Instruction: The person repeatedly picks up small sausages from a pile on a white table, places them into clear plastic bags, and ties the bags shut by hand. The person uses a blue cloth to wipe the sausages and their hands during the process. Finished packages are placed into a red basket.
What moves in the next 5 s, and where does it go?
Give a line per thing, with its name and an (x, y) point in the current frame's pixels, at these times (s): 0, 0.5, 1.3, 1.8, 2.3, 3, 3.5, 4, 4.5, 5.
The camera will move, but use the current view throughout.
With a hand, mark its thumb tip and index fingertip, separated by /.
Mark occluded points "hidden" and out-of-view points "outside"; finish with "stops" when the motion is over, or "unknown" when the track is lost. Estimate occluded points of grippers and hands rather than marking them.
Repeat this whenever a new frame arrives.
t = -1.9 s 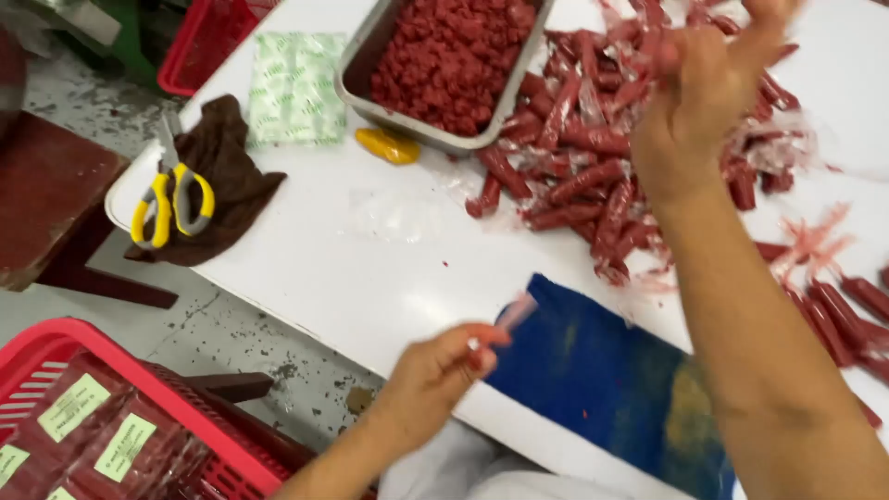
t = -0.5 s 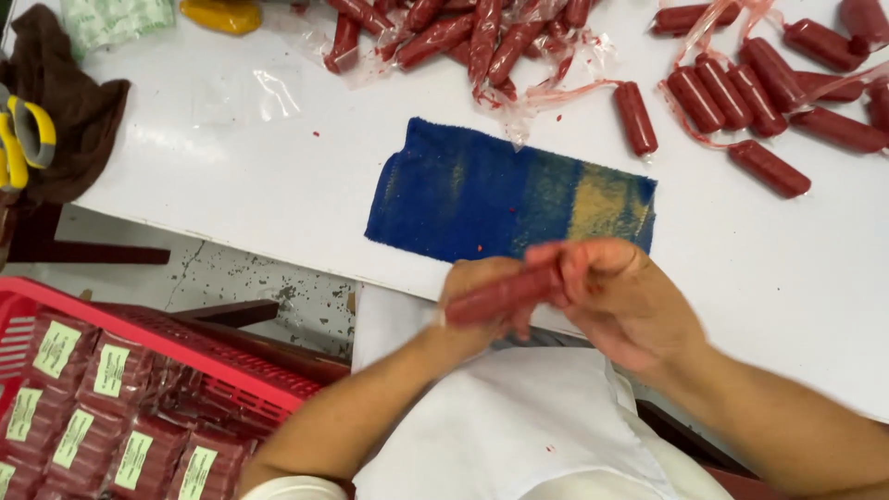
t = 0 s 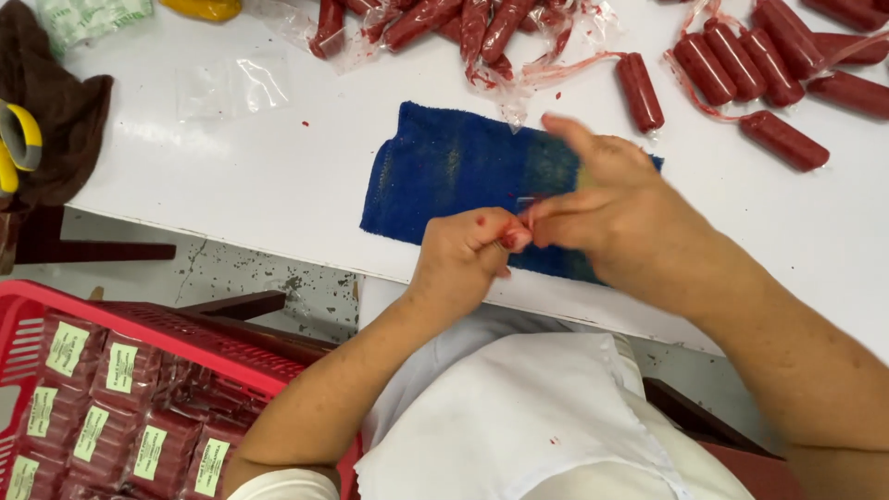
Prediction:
red sausage in clear plastic sleeve: (533, 217) (571, 218) (722, 105) (746, 81) stops
red sausage in clear plastic sleeve: hidden hidden hidden (515, 141) (464, 221) (393, 239) (296, 210) (287, 81) (405, 212) (499, 316)
left hand: (512, 239)/(525, 244) (571, 264)/(539, 204) (415, 24)/outside (534, 161)/(514, 172) (488, 236)/(468, 251) (393, 277)/(411, 180) (278, 189)/(303, 207) (212, 42)/(266, 59) (322, 259)/(365, 213) (500, 298)/(515, 287)
right hand: (582, 205)/(533, 236) (545, 213)/(552, 197) (719, 78)/(728, 37) (616, 73)/outside (518, 190)/(519, 212) (418, 162)/(436, 184) outside (243, 74)/(251, 102) (491, 223)/(481, 237) (552, 300)/(545, 292)

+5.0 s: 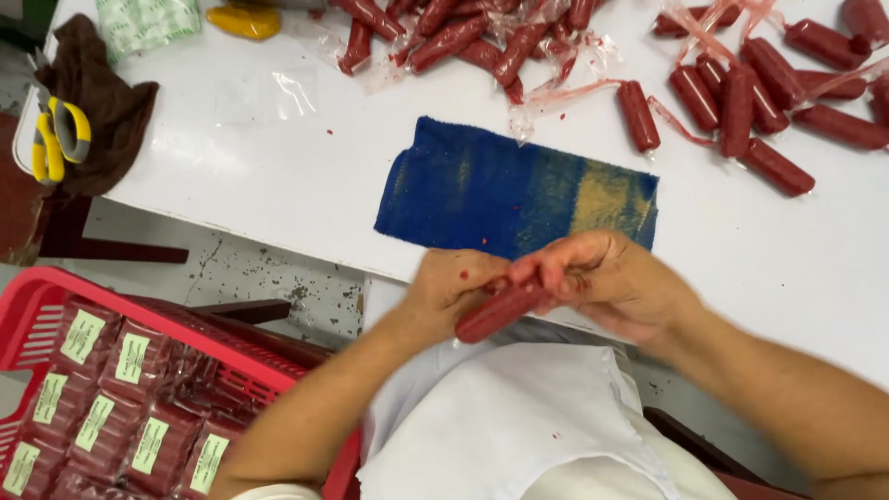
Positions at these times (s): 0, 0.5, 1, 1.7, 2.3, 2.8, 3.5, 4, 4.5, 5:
red sausage in clear plastic sleeve: (500, 311) (542, 217) (546, 248) (601, 193) (679, 116) stops
red sausage in clear plastic sleeve: (518, 50) (518, 50) (518, 50) (518, 50) (542, 182) (480, 234) (413, 227) (307, 196) (271, 34) (418, 166)
left hand: (502, 290)/(516, 282) (522, 219)/(527, 238) (554, 255)/(525, 234) (560, 79)/(574, 73) (541, 210)/(547, 195) (484, 238)/(504, 247) (417, 264)/(435, 208) (324, 185)/(340, 142) (238, 22)/(239, 5) (387, 104)/(394, 115)
right hand: (549, 291)/(543, 284) (548, 226)/(542, 232) (536, 244)/(529, 235) (588, 153)/(577, 165) (611, 106)/(574, 97) (536, 216)/(505, 211) (479, 168)/(484, 184) (323, 11)/(334, 13) (255, 42)/(261, 54) (408, 153)/(421, 176)

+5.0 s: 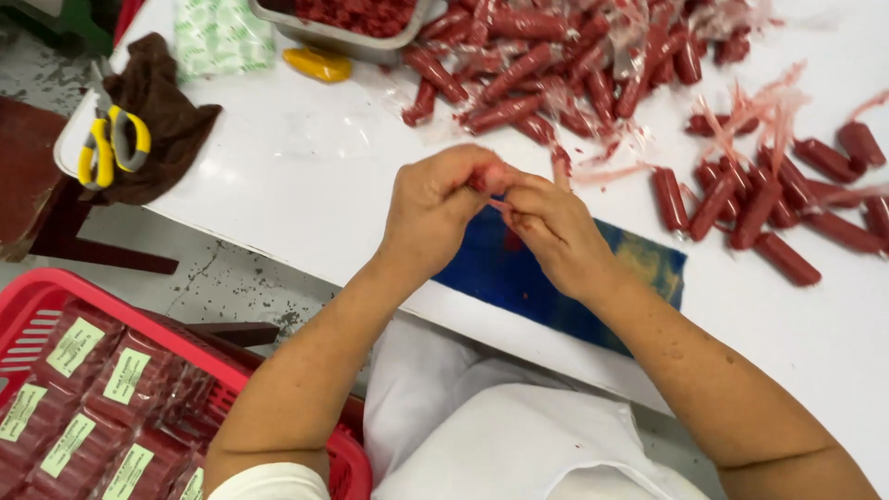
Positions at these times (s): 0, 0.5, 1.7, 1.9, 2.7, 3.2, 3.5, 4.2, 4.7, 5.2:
red sausage in clear plastic sleeve: (511, 226) (547, 294) (596, 295) (598, 294) (606, 292) (703, 252) (764, 226) stops
red sausage in clear plastic sleeve: (514, 72) (514, 72) (514, 72) (514, 72) (514, 72) (503, 69) (561, 134) (551, 291) (527, 276) (432, 275)
left hand: (498, 171)/(503, 181) (505, 359)/(522, 372) (600, 304)/(591, 317) (611, 345)/(591, 301) (648, 285)/(653, 283) (531, 77)/(517, 63) (576, 139)/(562, 124) (575, 308)/(545, 315) (536, 284)/(550, 255) (492, 212)/(495, 173)
right hand: (508, 215)/(509, 236) (524, 357)/(524, 357) (634, 289)/(613, 301) (627, 302)/(607, 325) (608, 287)/(601, 254) (727, 205)/(769, 149) (577, 280)/(549, 216) (611, 291)/(572, 259) (563, 244)/(545, 257) (494, 188)/(487, 184)

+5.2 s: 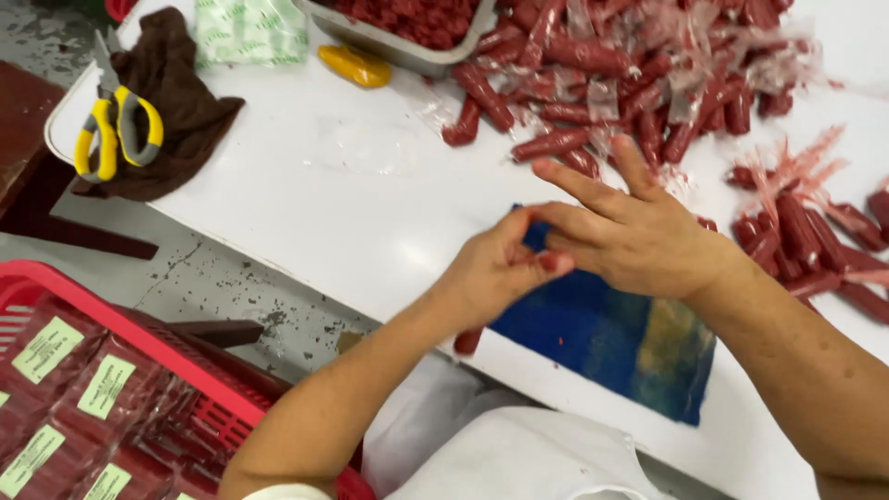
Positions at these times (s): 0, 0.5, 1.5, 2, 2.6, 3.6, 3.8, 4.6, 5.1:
red sausage in clear plastic sleeve: (479, 319) (442, 206) (576, 380) (632, 453) (644, 347) (670, 366) (654, 367) (814, 234) (814, 234)
red sausage in clear plastic sleeve: (553, 143) (553, 143) (553, 143) (553, 143) (553, 143) (553, 143) (553, 143) (601, 287) (622, 343)
left hand: (563, 267)/(561, 221) (473, 215)/(485, 215) (504, 353)/(531, 352) (619, 418)/(619, 421) (625, 374)/(625, 396) (685, 367)/(686, 365) (660, 338)/(646, 339) (643, 313)/(638, 311) (661, 365)/(664, 375)
right hand: (564, 240)/(552, 231) outside (582, 378)/(595, 371) (681, 438)/(673, 435) (671, 374)/(657, 387) (636, 344)/(641, 314) (625, 346)/(617, 334) (788, 259)/(776, 211) (748, 395)/(718, 341)

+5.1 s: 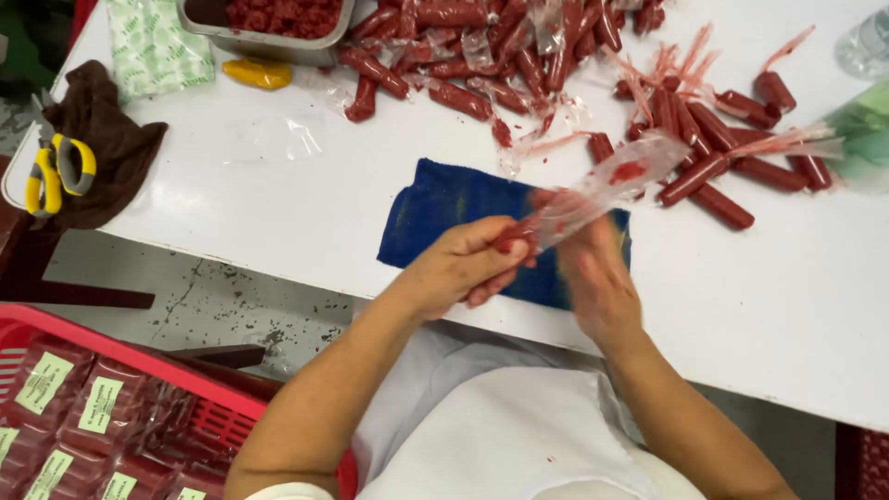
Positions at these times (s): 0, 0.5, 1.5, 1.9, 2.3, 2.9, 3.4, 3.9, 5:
red sausage in clear plastic sleeve: (503, 247) (537, 283) (500, 407) (470, 243) (512, 248) (549, 260) (539, 277) (686, 146) (686, 146)
red sausage in clear plastic sleeve: (460, 99) (460, 99) (460, 99) (460, 99) (460, 99) (460, 99) (460, 99) (455, 77) (506, 253)
left hand: (520, 249)/(527, 259) (560, 191)/(569, 224) (493, 354)/(500, 358) (506, 279)/(519, 278) (513, 280)/(511, 292) (551, 281)/(523, 242) (534, 243)/(544, 257) (469, 96)/(464, 93) (512, 245)/(521, 249)
right hand: (588, 254)/(566, 219) (549, 248)/(546, 268) (545, 361)/(546, 361) (515, 254)/(515, 250) (529, 269)/(521, 280) (531, 261)/(540, 247) (516, 248)/(512, 256) (624, 172)/(627, 152) (642, 160)/(596, 112)

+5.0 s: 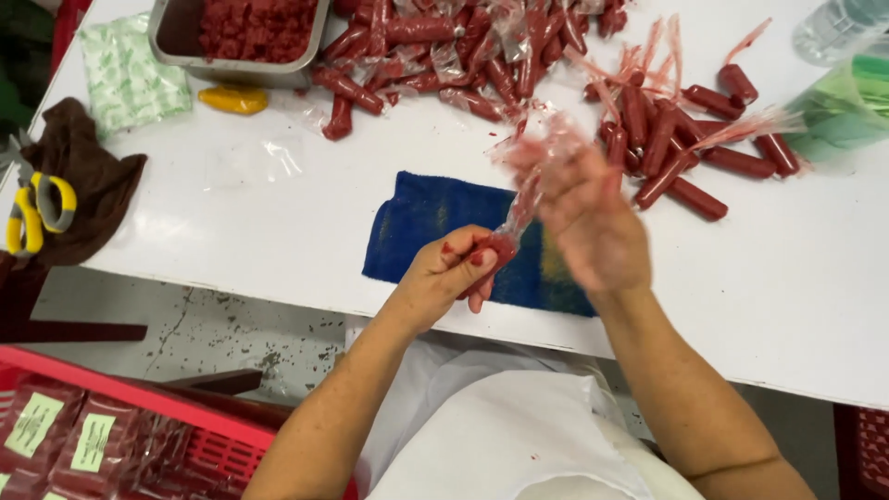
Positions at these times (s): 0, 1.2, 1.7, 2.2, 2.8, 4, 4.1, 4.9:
red sausage in clear plastic sleeve: (486, 261) (547, 248) (560, 244) (513, 270) (579, 333) (544, 259) (545, 258) (552, 253)
left hand: (493, 253)/(504, 256) (505, 168)/(479, 97) (581, 211)/(580, 232) (471, 318)/(484, 347) (501, 363)/(497, 371) (489, 286)/(505, 289) (503, 292)/(507, 280) (524, 261)/(503, 224)
right hand: (608, 164)/(562, 120) (541, 228)/(525, 235) (524, 245)/(506, 249) (473, 333)/(484, 333) (570, 381)/(570, 400) (555, 280)/(510, 289) (553, 272)/(510, 286) (515, 264)/(538, 234)

